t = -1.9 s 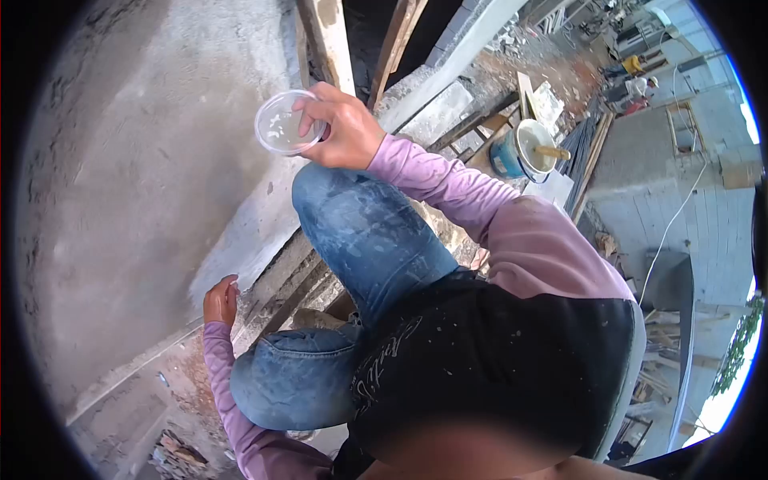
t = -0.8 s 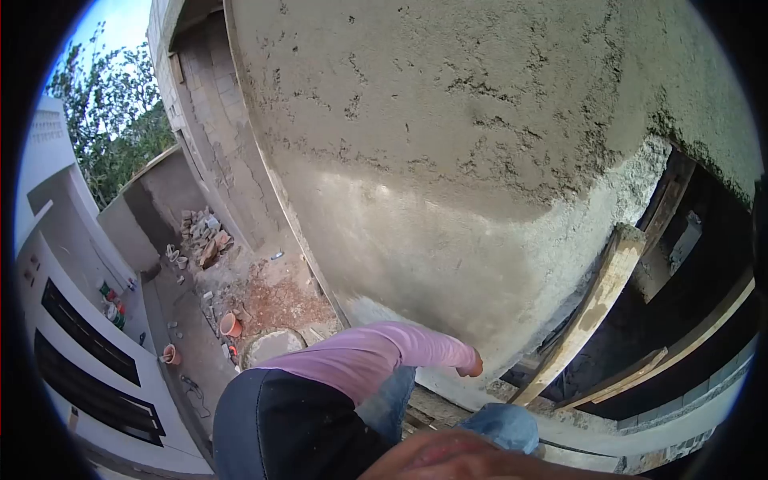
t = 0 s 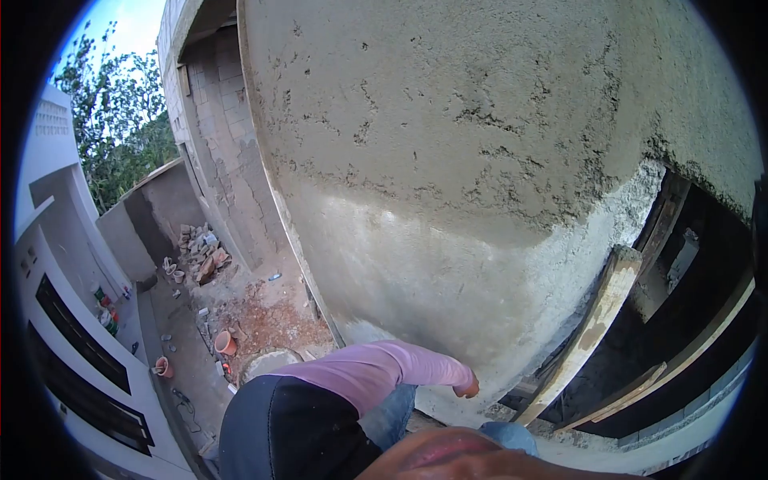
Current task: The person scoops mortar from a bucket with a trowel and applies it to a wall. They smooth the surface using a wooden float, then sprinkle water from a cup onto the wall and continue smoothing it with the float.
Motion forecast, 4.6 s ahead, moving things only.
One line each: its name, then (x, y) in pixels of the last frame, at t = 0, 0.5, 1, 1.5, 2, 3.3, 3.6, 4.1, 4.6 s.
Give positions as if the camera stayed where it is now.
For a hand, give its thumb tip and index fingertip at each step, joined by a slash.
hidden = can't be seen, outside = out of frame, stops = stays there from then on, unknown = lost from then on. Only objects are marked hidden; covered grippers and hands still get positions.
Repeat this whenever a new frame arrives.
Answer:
metal trowel with wooden handle: hidden hidden hidden (497, 388) (327, 339) (261, 354) (265, 352) (287, 352) (274, 370)
left hand: (458, 393)/(465, 397) (472, 395)/(482, 392) (441, 311)/(428, 317) (410, 334)/(404, 331) (346, 256)/(349, 252) (275, 245)/(277, 242) (287, 248)/(289, 244) (292, 250)/(296, 245) (290, 255)/(295, 248)
right hand: (491, 421)/(495, 416) (529, 452)/(530, 448) (524, 442)/(524, 440) (511, 408)/(515, 401) (346, 344)/(346, 336) (280, 346)/(276, 345) (286, 360)/(286, 357) (302, 361)/(301, 354) (287, 371)/(288, 365)

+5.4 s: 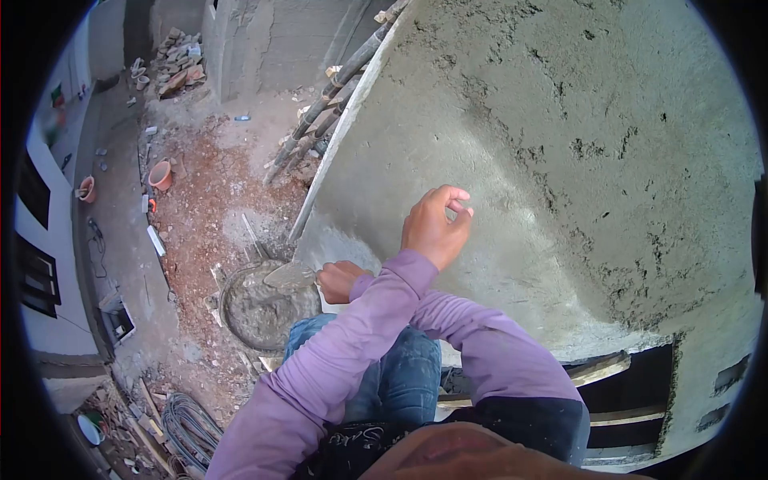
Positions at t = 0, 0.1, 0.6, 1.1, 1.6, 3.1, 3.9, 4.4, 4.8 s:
metal trowel with wooden handle: (300, 276) (292, 288) (297, 296) (274, 278) (293, 306) (281, 302) (235, 315) (235, 279) (274, 321)
left hand: (469, 215)/(464, 202) (467, 216)/(462, 202) (476, 222)/(472, 210) (477, 241)/(475, 232) (486, 242)/(481, 235) (486, 254)/(482, 244) (421, 181)/(402, 167) (441, 194)/(424, 177) (441, 195)/(425, 178)
right hand: (329, 297)/(331, 292) (317, 307)/(321, 302) (315, 310)/(316, 298) (300, 290)/(299, 282) (313, 309)/(319, 303) (316, 304)/(309, 297) (262, 314)/(262, 308) (263, 283)/(263, 281) (297, 311)/(290, 308)

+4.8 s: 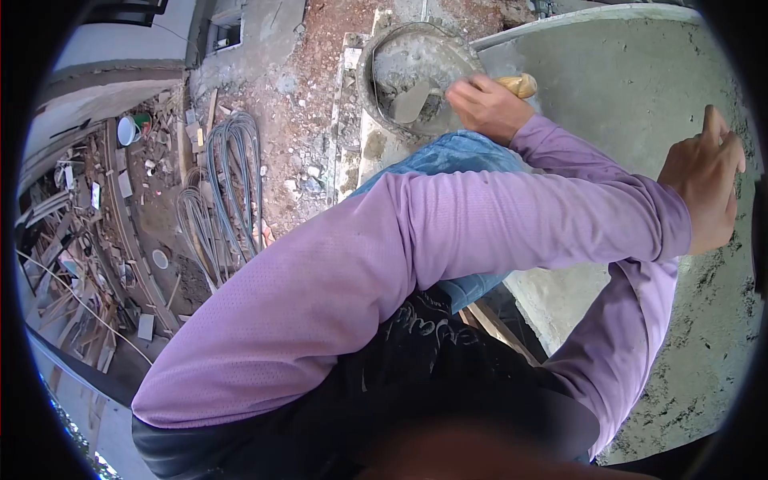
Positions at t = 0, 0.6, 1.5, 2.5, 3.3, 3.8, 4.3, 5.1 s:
metal trowel with wooden handle: (432, 96) (423, 114) (470, 65) (503, 78) (437, 91) (489, 80) (435, 111) (423, 108)
left hand: (717, 192)/(723, 165) (715, 205)/(721, 180) (708, 208)/(711, 185) (708, 211)/(715, 190) (698, 241)/(704, 223) (700, 231)/(705, 207) (700, 234)/(706, 215) (701, 241)/(708, 217)
right hand: (468, 108)/(463, 98) (440, 130)/(452, 127) (495, 107)/(501, 98) (502, 116)/(513, 119) (453, 102)/(462, 99) (502, 126)/(511, 120) (449, 132)/(458, 124) (437, 123)/(442, 121)

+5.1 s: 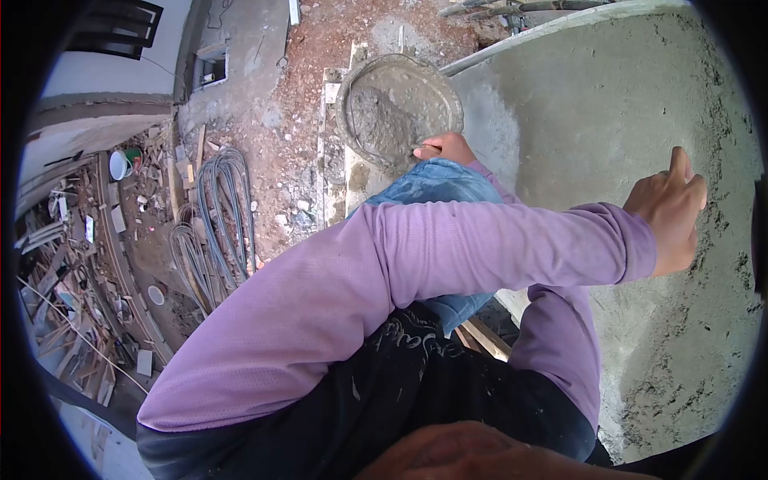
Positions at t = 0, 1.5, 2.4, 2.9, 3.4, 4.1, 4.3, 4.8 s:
metal trowel with wooden handle: (401, 138) (418, 134) (435, 127) (441, 109) (430, 118) (407, 135) (420, 138) (461, 126)
left hand: (679, 229)/(684, 205) (679, 228)/(684, 205) (686, 242)/(697, 220) (675, 266)/(688, 247) (676, 244)/(684, 224) (668, 250)/(671, 228) (670, 260)/(674, 241) (460, 167)/(465, 126)
right hand: (415, 152)/(420, 149) (434, 152)/(443, 144) (446, 153)/(454, 142) (460, 143)/(464, 137) (457, 151)/(463, 148) (428, 155)/(436, 154) (441, 155)/(448, 151) (487, 153)/(498, 148)

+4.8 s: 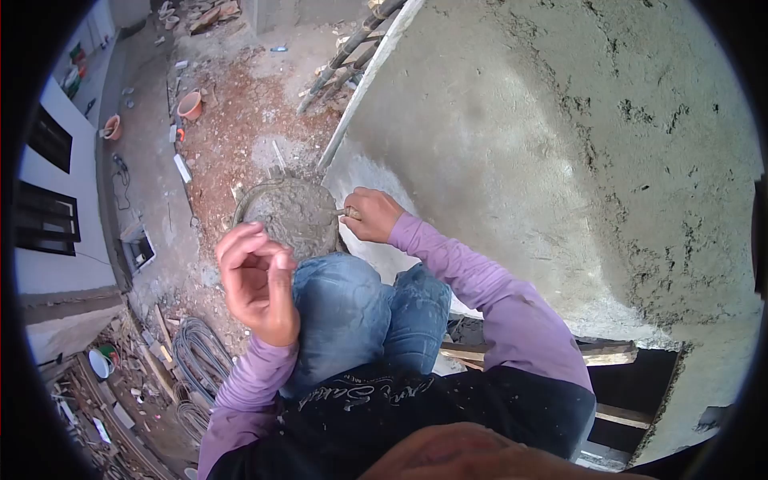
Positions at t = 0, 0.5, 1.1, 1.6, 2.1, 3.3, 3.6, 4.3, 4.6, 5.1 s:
metal trowel with wooden handle: (317, 216) outside (309, 204) (301, 234) (512, 38) (292, 182) outside (303, 204) (289, 241) outside
left hand: (278, 258)/(261, 236) (172, 306)/(160, 303) (217, 350)/(204, 346) (238, 381)/(230, 381) (228, 331)/(215, 326) (236, 376)/(226, 373) (227, 339)/(217, 333) (230, 345)/(218, 340) (243, 386)/(234, 383) (229, 344)/(219, 338)
right hand: (346, 222)/(353, 213) outside/(477, 6) (342, 218)/(342, 211) (329, 244)/(336, 233) (540, 65)/(524, 71) (335, 201)/(341, 179) outside (330, 222)/(331, 213) (317, 247)/(321, 238) outside

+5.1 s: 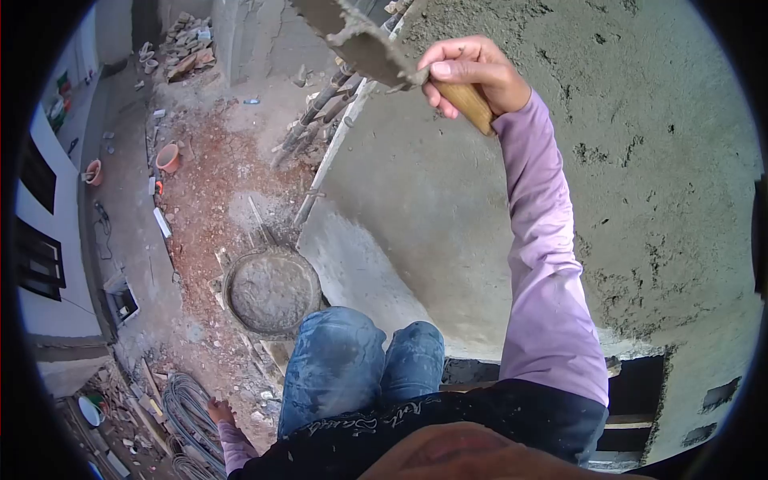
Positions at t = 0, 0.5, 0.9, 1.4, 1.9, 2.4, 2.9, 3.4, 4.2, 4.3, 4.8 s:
metal trowel with wooden handle: (384, 58) (429, 66) (279, 294) (298, 254) (529, 19) (298, 258) (292, 273) (560, 101) (279, 299) (282, 300) (401, 67)
left hand: (225, 401)/(214, 396) (229, 435)/(221, 430) (237, 423)/(224, 418) (237, 433)/(227, 430) (226, 405)/(213, 397) (226, 414)/(215, 410) (251, 443)/(242, 440) (229, 401)/(217, 394) (247, 438)/(235, 435) (246, 441)/(234, 439) (228, 395)/(216, 387)
right hand: (431, 65)/(424, 83) (452, 91)/(457, 92) (300, 303)/(303, 295) (342, 267)/(344, 249) (532, 43)/(524, 51) (330, 272)/(329, 264) (326, 288)/(329, 273) (558, 125)/(547, 131) (296, 308)/(300, 299) (304, 309)/(308, 299) (495, 103)/(472, 113)

